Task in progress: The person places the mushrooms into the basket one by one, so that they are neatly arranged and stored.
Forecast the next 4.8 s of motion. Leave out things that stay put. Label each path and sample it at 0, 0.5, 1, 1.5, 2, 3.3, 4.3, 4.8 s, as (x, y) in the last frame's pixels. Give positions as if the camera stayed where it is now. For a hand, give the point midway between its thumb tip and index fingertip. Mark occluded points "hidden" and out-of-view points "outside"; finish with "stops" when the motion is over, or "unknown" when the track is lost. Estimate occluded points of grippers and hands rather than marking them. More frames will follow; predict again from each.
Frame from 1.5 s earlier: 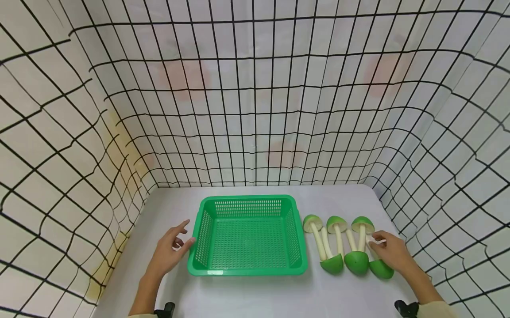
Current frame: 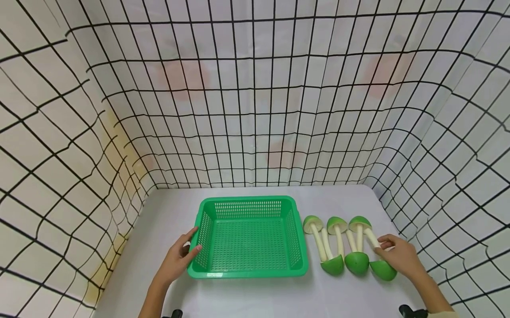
green-capped toy mushroom: (379, 259) (372, 250) (352, 241) (330, 231) (307, 230) (264, 232) (235, 240) (224, 246)
right hand: (378, 244) (372, 235) (352, 224) (332, 216) (309, 215) (266, 217) (238, 226) (226, 233)

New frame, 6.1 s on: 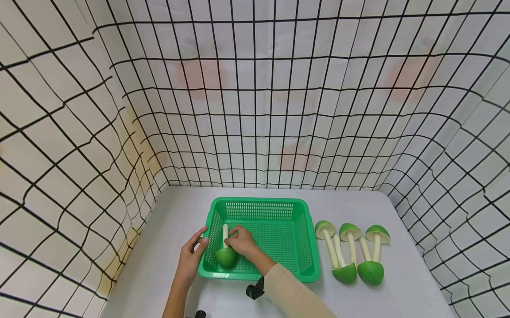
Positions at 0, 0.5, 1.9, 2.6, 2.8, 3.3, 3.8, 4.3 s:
right hand: (231, 236) (233, 235) (269, 231) (287, 227) (291, 227) (303, 226) (317, 221) (330, 221)

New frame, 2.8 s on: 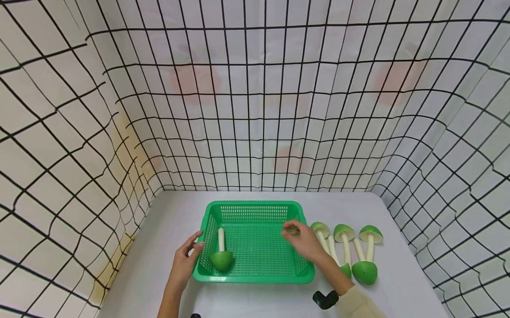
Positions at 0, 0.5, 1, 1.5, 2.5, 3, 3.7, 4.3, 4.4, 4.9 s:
right hand: (285, 229) (297, 228) (311, 223) (323, 222) (345, 225) (356, 230) (371, 239) (374, 246) stops

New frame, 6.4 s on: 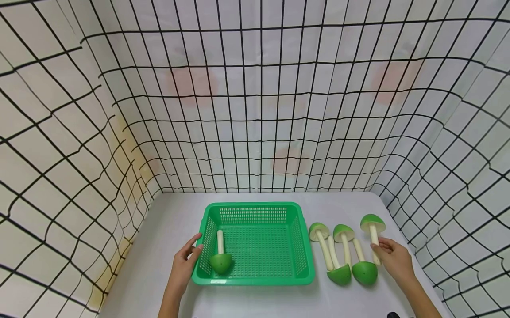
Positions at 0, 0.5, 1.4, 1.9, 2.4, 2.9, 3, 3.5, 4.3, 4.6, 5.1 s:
green-capped toy mushroom: (374, 234) (370, 231) (352, 227) (336, 225) (324, 223) (310, 223) (307, 222) (297, 222) (279, 221) (272, 223) (264, 226)
right hand: (377, 240) (372, 236) (354, 233) (339, 231) (325, 228) (312, 227) (309, 227) (300, 227) (281, 227) (275, 229) (266, 231)

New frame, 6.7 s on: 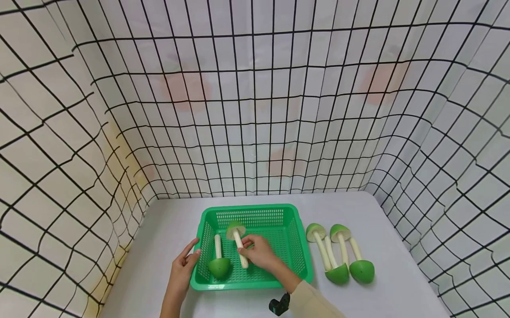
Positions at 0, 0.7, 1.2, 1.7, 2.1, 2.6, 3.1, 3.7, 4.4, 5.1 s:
right hand: (242, 246) (235, 250) (234, 251) (236, 254) (236, 254) (243, 251) (254, 245) (265, 240) (280, 236) (302, 228)

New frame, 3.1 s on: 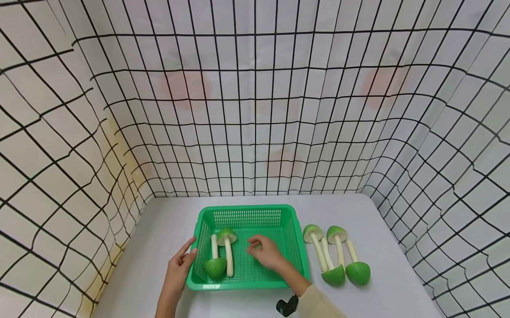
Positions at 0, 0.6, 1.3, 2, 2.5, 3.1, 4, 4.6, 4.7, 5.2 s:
right hand: (251, 245) (262, 241) (277, 236) (300, 229) (317, 229) (334, 233) (353, 244) (363, 253) (362, 252) (360, 246)

